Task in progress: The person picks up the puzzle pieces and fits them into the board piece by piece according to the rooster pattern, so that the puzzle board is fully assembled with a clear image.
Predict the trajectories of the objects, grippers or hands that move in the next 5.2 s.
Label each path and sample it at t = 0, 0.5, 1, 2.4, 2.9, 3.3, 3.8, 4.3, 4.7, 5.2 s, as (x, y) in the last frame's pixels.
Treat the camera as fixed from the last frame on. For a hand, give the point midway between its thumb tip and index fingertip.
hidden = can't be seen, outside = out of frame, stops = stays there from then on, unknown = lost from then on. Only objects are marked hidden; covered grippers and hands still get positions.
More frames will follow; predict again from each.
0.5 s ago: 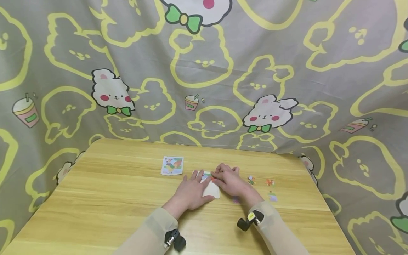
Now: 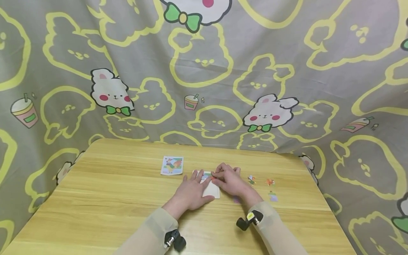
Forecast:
multicolored rooster breast puzzle piece: hidden hidden hidden (232, 176) (232, 177) (232, 178) (232, 178) (233, 179) (230, 181) (223, 181)
left hand: (212, 188) (211, 189) (199, 191) unknown
right hand: (212, 178) (212, 178) (212, 178) (231, 173) (233, 179) (232, 180) (232, 180) (233, 181) (231, 183) (222, 181)

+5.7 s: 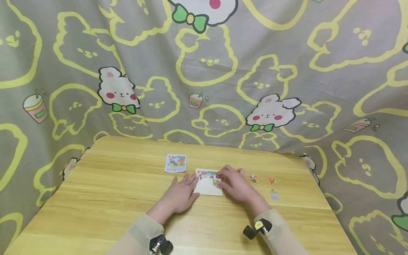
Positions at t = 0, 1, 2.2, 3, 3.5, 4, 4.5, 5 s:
multicolored rooster breast puzzle piece: (217, 181) (208, 182) (200, 181) stops
right hand: (216, 181) (208, 183) (200, 182) (199, 181) (201, 181) (202, 182) (202, 182) (207, 181)

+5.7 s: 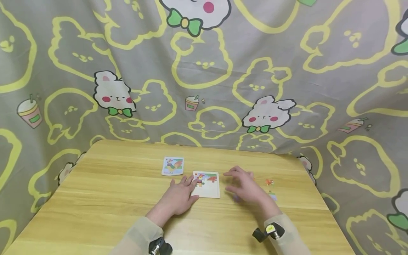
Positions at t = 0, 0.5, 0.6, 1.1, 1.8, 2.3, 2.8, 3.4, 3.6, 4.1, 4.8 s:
green and blue center puzzle piece: (251, 180) (251, 180) (251, 180) (251, 180) (252, 179) (251, 181) (249, 182) (245, 180) (242, 179) (233, 178) (219, 179)
right hand: (225, 183) (239, 182) (242, 182) (251, 181) (252, 180) (250, 182) (250, 183) (247, 179) (244, 179) (234, 178) (219, 179)

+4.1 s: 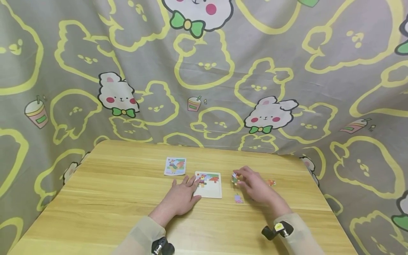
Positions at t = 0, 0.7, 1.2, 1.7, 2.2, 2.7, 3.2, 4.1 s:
green and blue center puzzle piece: (235, 178) (221, 179) (213, 182) (207, 182) stops
right hand: (236, 178) (221, 179) (214, 182) (209, 182) stops

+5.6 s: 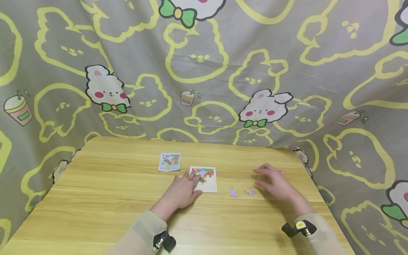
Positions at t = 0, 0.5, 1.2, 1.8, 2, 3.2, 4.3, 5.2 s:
orange rooster tail puzzle piece: hidden (265, 174) (264, 177) (263, 177) (262, 177) (242, 170) (224, 173) (213, 176)
right hand: (255, 178) (266, 177) (267, 179) (265, 179) (264, 178) (243, 172) (226, 176) (215, 179)

